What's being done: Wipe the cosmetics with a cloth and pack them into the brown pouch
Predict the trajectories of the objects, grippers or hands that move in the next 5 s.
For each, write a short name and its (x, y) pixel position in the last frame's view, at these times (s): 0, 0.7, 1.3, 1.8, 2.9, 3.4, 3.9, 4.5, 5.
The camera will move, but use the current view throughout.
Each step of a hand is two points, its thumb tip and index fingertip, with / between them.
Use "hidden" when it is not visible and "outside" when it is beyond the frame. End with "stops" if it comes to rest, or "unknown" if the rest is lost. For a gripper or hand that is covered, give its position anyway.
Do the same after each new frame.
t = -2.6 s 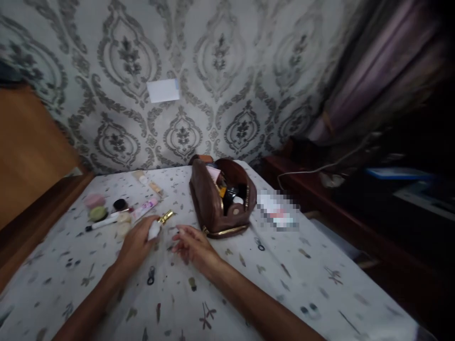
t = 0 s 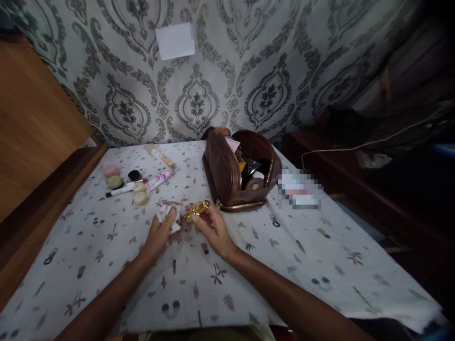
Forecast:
white cloth: (169, 220) (167, 224) (163, 221) (168, 223) hidden hidden (203, 202) (235, 144) (232, 148)
gold bottle: (196, 209) (185, 227) (183, 223) (180, 227) (183, 225) (193, 214) (228, 205) (288, 104) (253, 119)
left hand: (175, 206)/(179, 210) (169, 205)/(173, 213) (161, 200)/(169, 204) (178, 221)/(178, 198) unknown
right hand: (191, 216)/(190, 213) (177, 237)/(178, 226) (183, 227)/(183, 222) (182, 227)/(178, 233) (187, 247)/(186, 229) (192, 224)/(197, 209) (261, 197)/(246, 180) (304, 93)/(299, 91) (259, 110)/(255, 108)

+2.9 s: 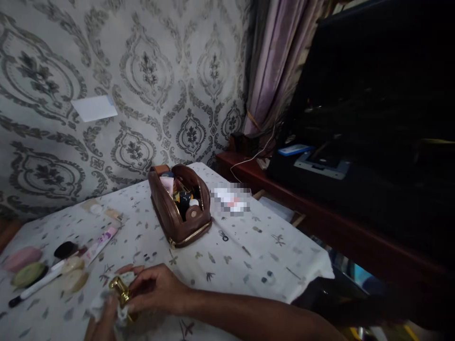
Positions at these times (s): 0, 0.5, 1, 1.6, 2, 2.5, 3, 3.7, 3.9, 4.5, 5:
white cloth: hidden hidden (147, 251) (167, 182) (164, 187) (159, 194) (159, 191) (159, 192) (159, 192) (165, 186) (167, 186)
gold bottle: (122, 295) (124, 277) (159, 253) (184, 153) (169, 163) (163, 174) (167, 176) (169, 181) (169, 180) (167, 177) (166, 174)
right hand: (124, 324)/(129, 297) (123, 291)/(135, 265) (172, 234)/(160, 222) (194, 142)/(192, 140) (176, 153)/(173, 152) (167, 167)/(163, 167) (170, 167)/(168, 170) (174, 174)/(172, 175) (173, 175)/(169, 178) (171, 173)/(169, 177) (173, 170)/(166, 172)

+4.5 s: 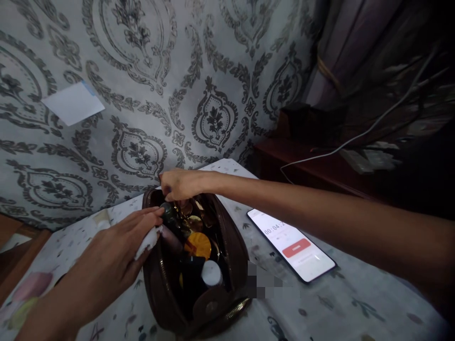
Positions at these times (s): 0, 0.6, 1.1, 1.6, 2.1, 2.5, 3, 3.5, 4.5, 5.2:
white cloth: (149, 241) (157, 233) (154, 233) (110, 272) (122, 288) (116, 304) (103, 308) (127, 291) (87, 313) (65, 295)
pink and white tube: (92, 288) (92, 288) (92, 288) (92, 288) (92, 288) (92, 288) (92, 288) (92, 288) outside outside
left hand: (152, 241)/(167, 218) (161, 234)/(170, 215) (160, 231)/(170, 210) (126, 261)/(135, 242) (136, 283)/(144, 267) (130, 297)/(140, 281) (110, 300)/(120, 288) (121, 296)/(132, 285) (88, 307)/(93, 297) (84, 287)/(78, 305)
right hand: (170, 198)/(171, 201) (174, 193)/(165, 194) (176, 193)/(166, 200) (181, 232)/(185, 232) (173, 226)/(175, 229) (172, 235)/(173, 229) (158, 238)/(174, 253) outside outside outside

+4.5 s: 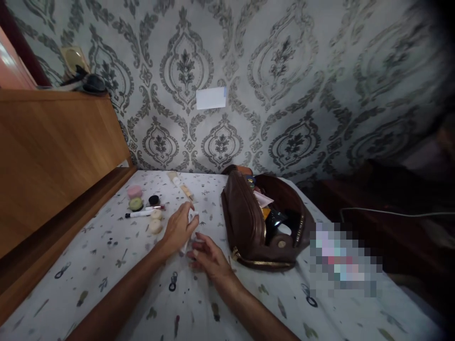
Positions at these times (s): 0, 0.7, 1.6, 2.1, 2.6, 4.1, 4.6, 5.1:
white cloth: (191, 217) (179, 202) (181, 183) (180, 183) (178, 183) (168, 232) (194, 246) (173, 233)
pink and white tube: (188, 241) (179, 228) (177, 220) stops
wide cream tube with white cap: (173, 177) (173, 177) (173, 177) (176, 174) (182, 178) (189, 253) (201, 238) (186, 258)
left hand: (194, 214)/(194, 212) (190, 204)/(180, 212) (186, 186)/(183, 188) (185, 181)/(181, 177) (188, 186)/(185, 187) (178, 219)/(183, 220) (201, 245)/(196, 221) (189, 228)/(195, 228)
right hand: (194, 249)/(195, 235) (182, 234)/(179, 229) (185, 245)/(177, 242) (184, 246)/(177, 244) (188, 231)/(185, 220) (196, 252)/(184, 260) (209, 241)/(195, 239) (199, 245)/(181, 258)

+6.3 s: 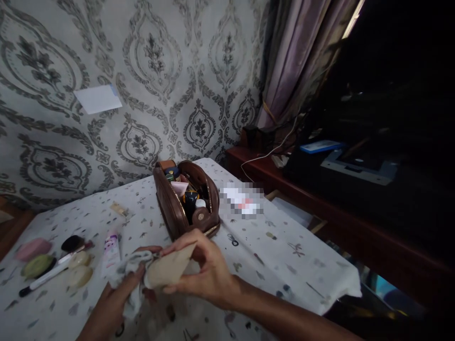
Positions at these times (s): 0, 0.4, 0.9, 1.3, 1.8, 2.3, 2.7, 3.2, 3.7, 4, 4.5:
white cloth: (130, 277) (168, 214) (165, 216) (163, 217) (163, 216) (166, 215) (167, 215) (167, 217) (162, 222) (141, 243) hidden
wide cream tube with white cap: (169, 267) (234, 178) (199, 160) (185, 171) (180, 189) (179, 185) hidden hidden hidden hidden hidden
left hand: (145, 267)/(142, 259) (161, 218)/(182, 194) (168, 215)/(177, 193) (166, 212)/(178, 195) (167, 211)/(179, 195) (170, 209)/(181, 193) (174, 210)/(182, 193) (168, 212)/(181, 192) (161, 225)/(164, 195) (132, 253)/(144, 226) (130, 214)/(127, 210)
right hand: (164, 286)/(173, 248) (234, 177)/(245, 168) (196, 160)/(200, 157) (181, 178)/(185, 167) (181, 186)/(192, 188) (182, 185)/(175, 183) (181, 185)/(174, 188) (186, 181)/(183, 184) (183, 179)/(179, 184) (180, 189)/(171, 191) (161, 273)/(150, 279)

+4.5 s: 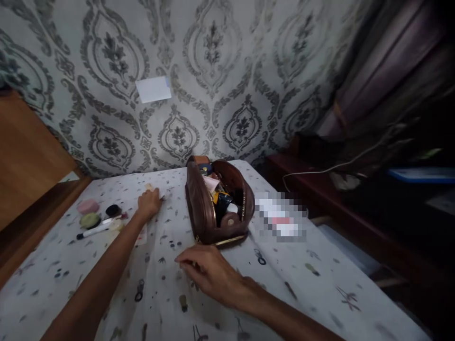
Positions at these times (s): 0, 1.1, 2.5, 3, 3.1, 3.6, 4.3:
white cloth: hidden (159, 264) (143, 259) (150, 271) (156, 266) (189, 238) (203, 230)
slim beige tube with metallic cap: (149, 189) (172, 271) (163, 280) (186, 247) (180, 251) (274, 212) (218, 194)
left hand: (160, 199)/(158, 195) (163, 255)/(163, 231) (151, 241)/(160, 242) (166, 252)/(165, 257) unknown
right hand: (184, 265)/(173, 267) (161, 261)/(160, 274) (155, 284)/(161, 274) (181, 254)/(186, 241) (186, 253)/(188, 239) (293, 206)/(290, 207) (231, 192)/(230, 192)

